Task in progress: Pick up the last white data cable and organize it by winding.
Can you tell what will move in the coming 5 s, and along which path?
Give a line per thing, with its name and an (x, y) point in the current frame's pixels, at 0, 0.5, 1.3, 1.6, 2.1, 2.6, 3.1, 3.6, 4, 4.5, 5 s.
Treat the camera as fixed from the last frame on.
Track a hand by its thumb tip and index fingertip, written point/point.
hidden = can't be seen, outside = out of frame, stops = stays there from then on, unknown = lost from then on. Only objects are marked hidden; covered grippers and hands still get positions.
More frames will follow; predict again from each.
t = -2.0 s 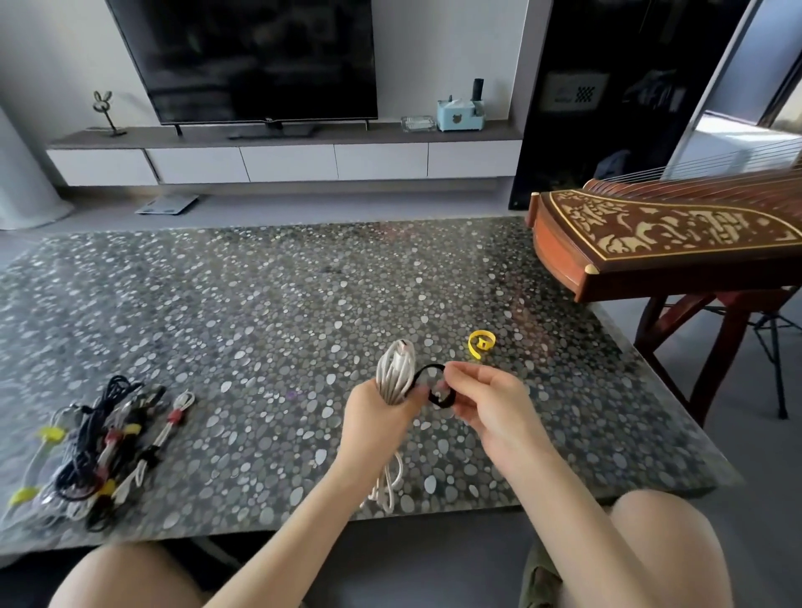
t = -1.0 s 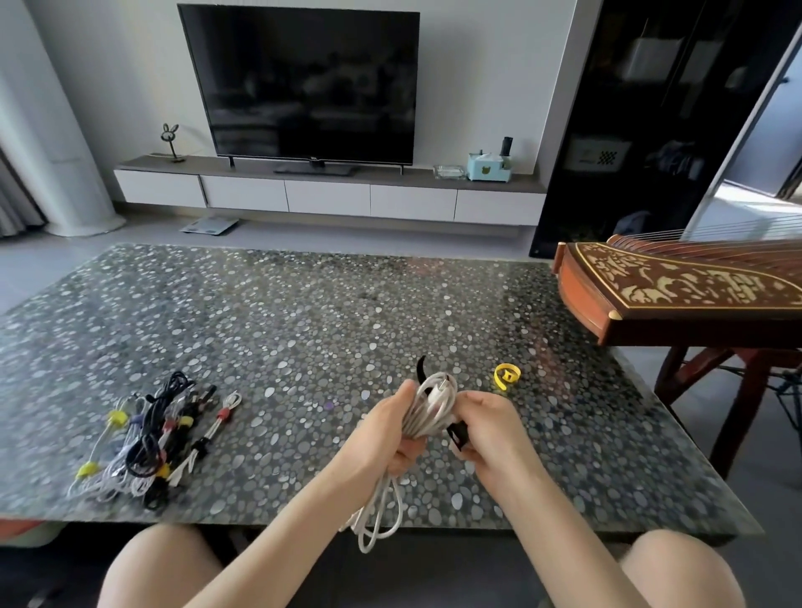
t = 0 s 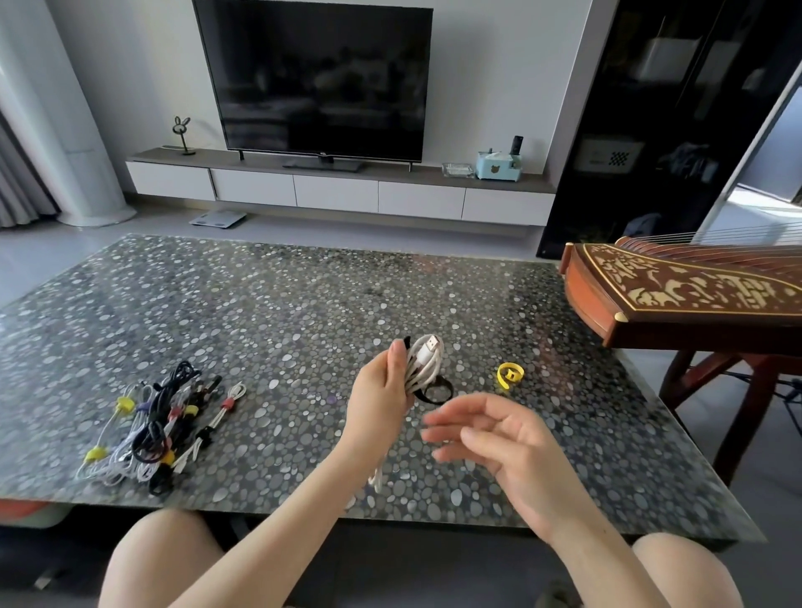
long white data cable: (412, 389) (421, 389) (455, 404) (453, 411) (445, 418) (442, 438) (408, 477) (410, 475) (415, 473) (418, 497) (429, 455)
black velcro tie: (434, 392) (449, 403) (464, 386) (466, 393) (463, 405) (461, 423) (453, 422) (452, 435) (447, 438) (440, 448) (448, 434)
left hand: (403, 338)/(409, 380) (415, 336)/(425, 376) (450, 381)/(443, 412) (445, 388)/(448, 421) (445, 392)/(441, 423) (451, 409)/(465, 427) (438, 451)/(442, 462) (441, 452)/(438, 437) (450, 450)/(451, 445) (440, 465)/(450, 490) (431, 437)/(436, 422)
right hand: (455, 430)/(436, 413) (451, 402)/(459, 386) (468, 363)/(462, 339) (470, 365)/(467, 339) (459, 379)/(454, 356) (460, 386)/(452, 379) (468, 381)/(462, 397) (498, 447)/(491, 449) (455, 436)/(456, 463) (446, 445)/(442, 466) (462, 435)/(465, 467)

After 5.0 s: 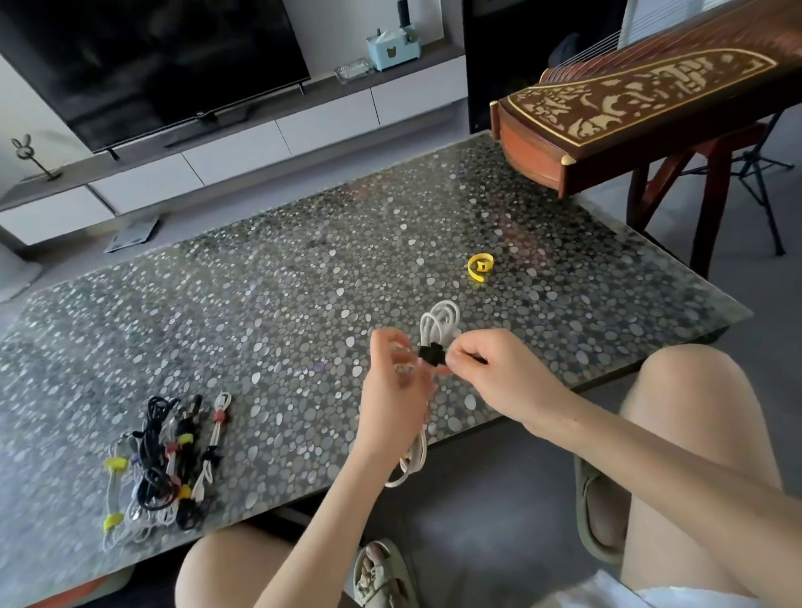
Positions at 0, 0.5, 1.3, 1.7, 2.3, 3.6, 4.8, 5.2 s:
long white data cable: (424, 382) (430, 387) (454, 383) (435, 346) (512, 403) (409, 464) (437, 352) (398, 329)
black velcro tie: (434, 355) (440, 349) (462, 333) (455, 340) (481, 406) hidden (452, 377) (408, 352)
left hand: (420, 364)/(417, 350) (436, 344)/(437, 361) (448, 338)/(477, 355) (429, 333)/(454, 348) (474, 406)/(467, 434) (443, 400)/(452, 421) (437, 326)/(448, 314) (407, 299)/(405, 298)
right hand: (446, 351)/(460, 379) (447, 349)/(459, 378) (464, 328)/(448, 345) (474, 340)/(478, 355) (463, 383)/(447, 365) (455, 407)/(436, 380) (454, 358)/(431, 383) (479, 281)/(480, 264)

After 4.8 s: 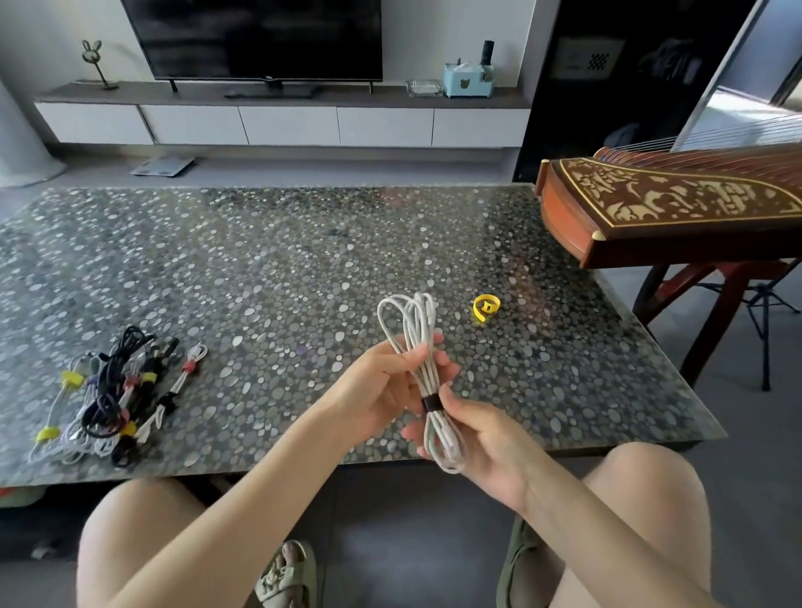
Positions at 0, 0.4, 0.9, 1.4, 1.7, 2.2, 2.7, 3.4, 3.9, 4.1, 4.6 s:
long white data cable: (424, 374) (393, 340) (369, 319) (367, 345) (349, 321) (360, 311) (379, 354) (382, 342) (405, 360) (410, 367) (421, 355)
black velcro tie: (431, 402) (396, 364) (366, 360) (364, 382) (363, 366) (352, 385) (339, 406) (343, 391) hidden hidden hidden
yellow velcro tie: (485, 306) (485, 304) (456, 341) (407, 360) (399, 359) (416, 361) (375, 300) (435, 366) (418, 354) (423, 349) (440, 335)
left hand: (432, 349)/(446, 341) (411, 314)/(410, 313) (404, 323)/(385, 315) (409, 338)/(390, 331) (387, 313)/(369, 305) (404, 312)/(381, 302) (378, 307)/(404, 351) (381, 296)/(399, 323) (396, 335)/(420, 352) (416, 328)/(425, 359) (424, 329)/(433, 329)
right hand: (438, 385)/(408, 402) (481, 320)/(488, 304) (456, 327)/(451, 334) (426, 344)/(431, 344) (404, 365)/(385, 323) (414, 330)/(403, 353) (389, 338)/(382, 347) (415, 374)/(424, 358) (420, 332)/(412, 330) (427, 321)/(417, 323) (443, 322)/(438, 297)

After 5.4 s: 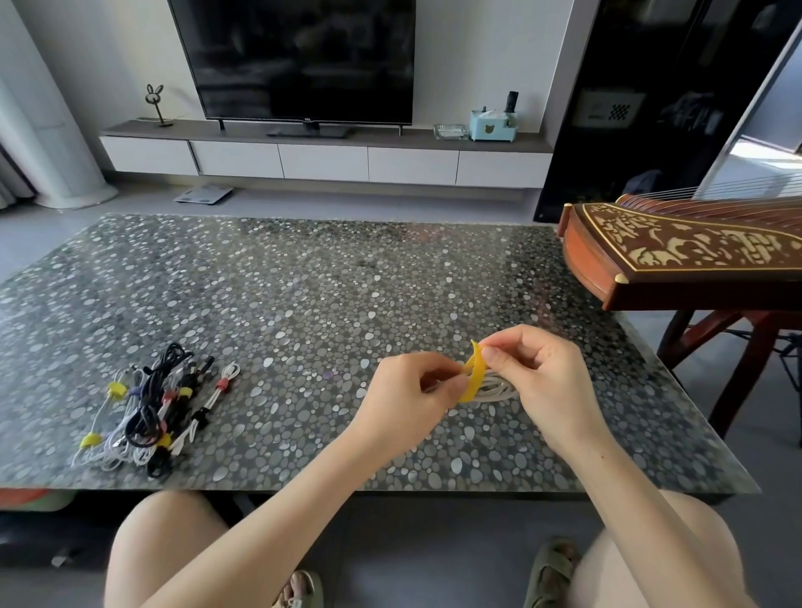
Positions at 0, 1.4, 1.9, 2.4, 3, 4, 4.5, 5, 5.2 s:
long white data cable: (461, 390) (442, 394) (446, 401) (484, 367) (483, 350) (477, 369) (506, 483) (442, 453) (443, 460)
black velcro tie: hidden (415, 422) (418, 428) hidden hidden (443, 397) (431, 433) (420, 465) (421, 474)
yellow velcro tie: (475, 374) (465, 378) (473, 389) (494, 390) (487, 373) (501, 368) (501, 467) (466, 428) (466, 438)
left hand: (465, 378)/(468, 374) (459, 391)/(459, 394) (449, 398)/(453, 400) (475, 375)/(472, 386) (460, 338)/(461, 361) (480, 346)/(491, 386) (502, 466)/(481, 505) (452, 441)/(456, 451) (454, 458)/(458, 463)
right hand: (478, 348)/(475, 345) (476, 387)/(481, 387) (488, 399)/(462, 402) (507, 407)/(470, 388) (501, 391)/(462, 368) (534, 389)/(526, 393) (476, 411)/(464, 388) (480, 427)/(460, 418) (482, 444)/(458, 424)

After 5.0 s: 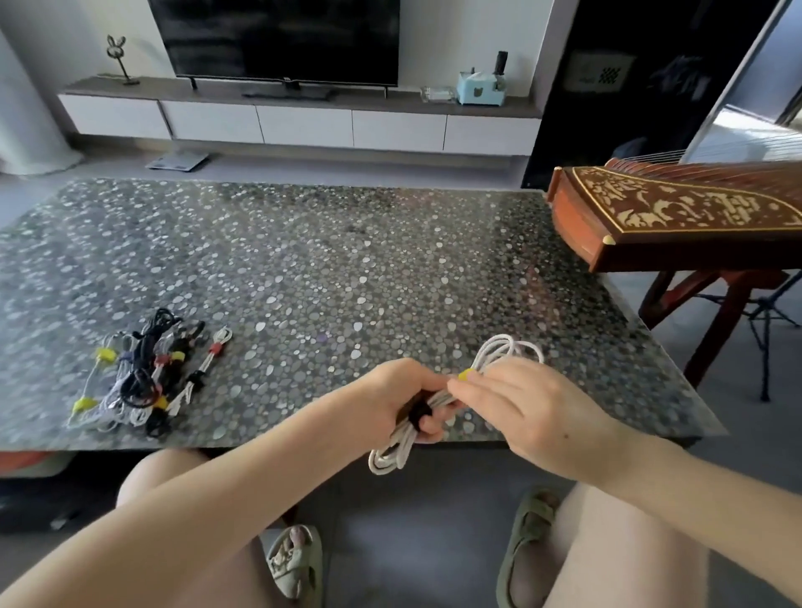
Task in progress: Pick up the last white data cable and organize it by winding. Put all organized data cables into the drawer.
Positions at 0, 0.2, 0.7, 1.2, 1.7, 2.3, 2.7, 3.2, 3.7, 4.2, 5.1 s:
long white data cable: (441, 400) (442, 406) (440, 387) (390, 348) (264, 366) (266, 362) (266, 362) (266, 362) (266, 362) (266, 362) (240, 391)
black velcro tie: (420, 412) (421, 420) (429, 398) (385, 320) (252, 351) (246, 349) (246, 349) (246, 349) (246, 349) (246, 349) hidden
yellow velcro tie: (465, 375) (464, 384) (423, 378) (387, 372) (329, 370) (273, 367) (273, 367) (273, 367) (273, 367) (273, 367) hidden
black drawer: hidden hidden hidden hidden (21, 533) (21, 533) (21, 533) (28, 553) (80, 606) outside outside
bunch of one black and one white coiled cable: (144, 357) (144, 357) (144, 357) (144, 357) (144, 357) (144, 357) (144, 357) (144, 357) (144, 357) (144, 357) (164, 354)
small white cable with red and black ties: (203, 369) (203, 369) (203, 369) (203, 369) (203, 369) (203, 369) (203, 369) (203, 369) (203, 369) (203, 369) (205, 398)
left hand: (449, 391)/(454, 398) (451, 406)/(456, 409) (456, 385)/(460, 410) (276, 321)/(297, 342) (79, 412)/(96, 417) (1, 563)/(21, 537) (36, 602)/(53, 574) outside outside (1, 593)/outside (188, 332)/(153, 359)
right hand: (479, 373)/(458, 367) (479, 392)/(456, 372) (469, 356)/(445, 336) (382, 371)/(373, 370) (263, 374)/(264, 383) (98, 535)/(92, 544) (109, 551)/(104, 532) (96, 602)/(84, 591) outside (59, 503)/(50, 513) (201, 352)/(211, 343)

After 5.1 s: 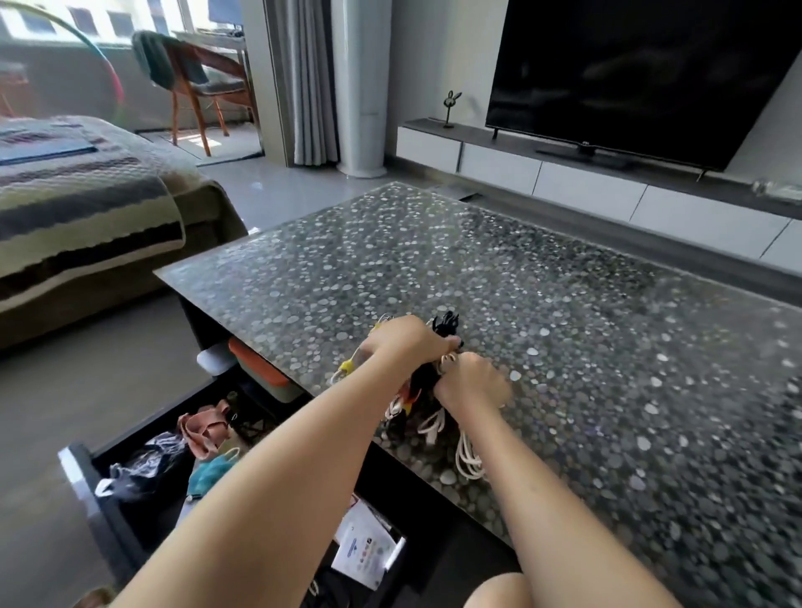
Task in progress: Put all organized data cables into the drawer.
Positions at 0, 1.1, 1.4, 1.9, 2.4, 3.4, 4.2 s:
long white data cable: (465, 432) (473, 429) (379, 459) (292, 574) (300, 593) outside outside
black velcro tie: hidden (460, 407) (370, 424) hidden hidden hidden hidden
yellow velcro tie: hidden (480, 446) (387, 477) (301, 587) (294, 601) outside outside
bunch of one black and one white coiled cable: (429, 357) (372, 404) (230, 477) outside outside outside outside
small white cable with red and black ties: (435, 420) (465, 378) (349, 393) (268, 530) (273, 554) hidden (240, 597)
left hand: (455, 347)/(411, 355) (356, 398)/(348, 392) (253, 462)/(263, 445) outside outside (272, 408)/(275, 417) (360, 387)/(342, 371)
right hand: (455, 372)/(463, 366) (444, 398)/(465, 391) (347, 417)/(356, 420) (270, 555)/(288, 536) (292, 570)/(300, 561) (395, 374)/(406, 380) (397, 392)/(407, 377)

